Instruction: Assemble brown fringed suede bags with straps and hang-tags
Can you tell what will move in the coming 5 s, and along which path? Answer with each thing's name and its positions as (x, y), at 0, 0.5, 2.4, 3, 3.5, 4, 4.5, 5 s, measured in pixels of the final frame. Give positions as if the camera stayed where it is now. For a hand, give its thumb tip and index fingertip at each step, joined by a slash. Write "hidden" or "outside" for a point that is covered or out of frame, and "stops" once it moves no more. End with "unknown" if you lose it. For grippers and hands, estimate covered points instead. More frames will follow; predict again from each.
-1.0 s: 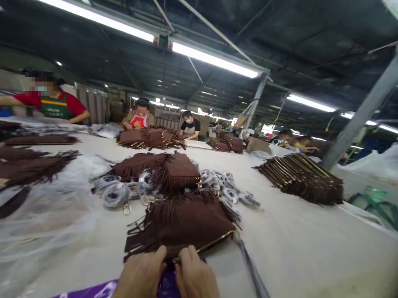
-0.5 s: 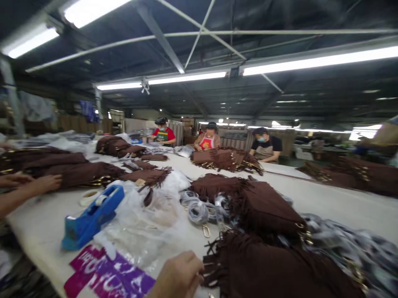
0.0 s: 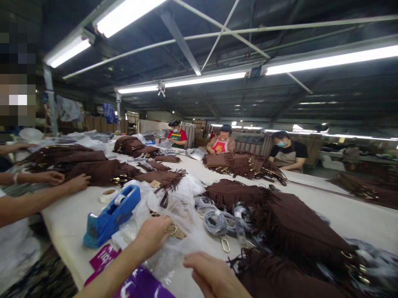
brown fringed suede bag: (292, 280) (292, 280) outside outside outside outside outside outside
left hand: (166, 233)/(172, 231) (169, 212)/(168, 217) outside outside outside outside outside outside
right hand: (197, 281)/(181, 275) (186, 231)/(180, 226) unknown

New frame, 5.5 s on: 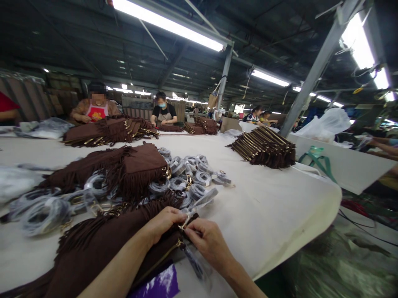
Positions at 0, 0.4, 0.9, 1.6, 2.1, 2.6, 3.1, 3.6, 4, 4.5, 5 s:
brown fringed suede bag: (112, 252) (112, 255) (108, 258) (110, 261) (110, 257) (109, 255) (110, 251) (108, 250) (112, 251) (106, 267) (116, 255)
brown cardboard hang-tag with string: hidden hidden hidden hidden hidden hidden (194, 235) (187, 226) (181, 219) (193, 227) hidden
left hand: (191, 217)/(183, 227) (191, 222)/(182, 228) (175, 234)/(177, 238) (181, 210)/(179, 217) (185, 224)/(185, 232) (179, 225)/(178, 227) (177, 222)/(175, 223) (191, 238)/(185, 246) (180, 227)/(180, 227) (177, 229)/(187, 210) (112, 286)/(142, 245)
right hand: (189, 230)/(186, 238) (183, 230)/(184, 242) (184, 230)/(184, 242) (184, 225)/(181, 227) (183, 221)/(181, 223) (183, 224)/(180, 220) (204, 249)/(198, 234) (190, 224)/(181, 226) (200, 215)/(201, 220) (188, 259)/(177, 254) (182, 235)/(176, 234)

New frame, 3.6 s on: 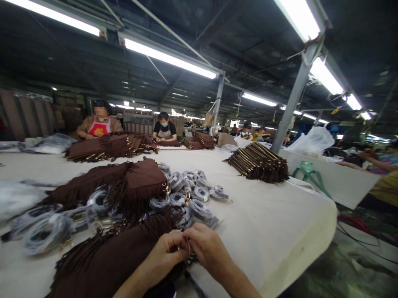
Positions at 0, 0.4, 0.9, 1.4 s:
brown fringed suede bag: (113, 265) (116, 267) (112, 282) (119, 272)
brown cardboard hang-tag with string: (187, 241) (182, 234) (194, 239) hidden
left hand: (191, 252)/(186, 261) (180, 242)/(180, 242) (179, 241)/(187, 223) outside/(143, 261)
right hand: (190, 239)/(182, 242) (200, 230)/(200, 235) (189, 277)/(177, 271) (182, 251)/(177, 250)

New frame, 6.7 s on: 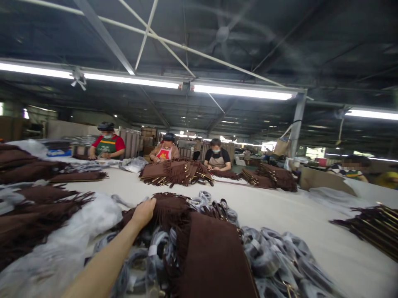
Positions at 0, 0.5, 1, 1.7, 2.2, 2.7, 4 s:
stack of brown fringed suede bags: (163, 214) (177, 163) (227, 296) (190, 271) (187, 258) stops
brown fringed suede bag with gold zipper: hidden (183, 164) (235, 281) (235, 285) (256, 166) outside outside
left hand: (158, 210)/(156, 205) (169, 140)/(169, 141) (201, 252)/(196, 239) outside outside (106, 294)/(119, 277) outside

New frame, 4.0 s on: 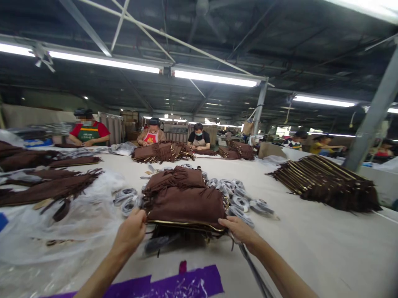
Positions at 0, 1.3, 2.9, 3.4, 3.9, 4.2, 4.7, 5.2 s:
brown fringed suede bag with gold zipper: (185, 207) (181, 203) (188, 217) stops
left hand: (142, 224)/(148, 226) (192, 216)/(198, 219) (64, 279)/(77, 278) (48, 282)/(70, 266) (63, 278)/(90, 254) (64, 276)/(88, 257) unknown
right hand: (216, 220)/(222, 230) (209, 197)/(210, 201) unknown

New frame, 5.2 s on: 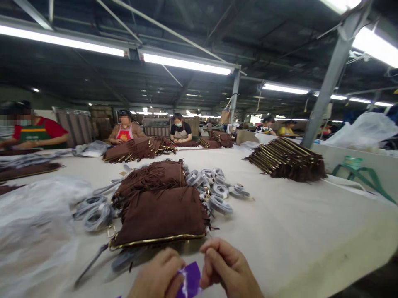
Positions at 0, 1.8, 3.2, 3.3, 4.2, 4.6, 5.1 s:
brown fringed suede bag with gold zipper: (162, 217) (157, 207) (159, 207) (158, 207) (169, 206) (173, 206) (166, 220)
coiled plastic-wrapped strap with gold clasps: (220, 204) (220, 204) (220, 204) (220, 204) (225, 208) (191, 173) (165, 198)
left hand: (181, 276)/(186, 279) (180, 210)/(190, 207) (181, 207)/(191, 200) (184, 207)/(192, 204) (226, 213)/(233, 210) (195, 168)/(194, 168) (164, 208)/(179, 200)
right hand: (206, 251)/(198, 256) (196, 208)/(198, 214) (199, 213)/(193, 213) (198, 212)/(193, 213) unknown

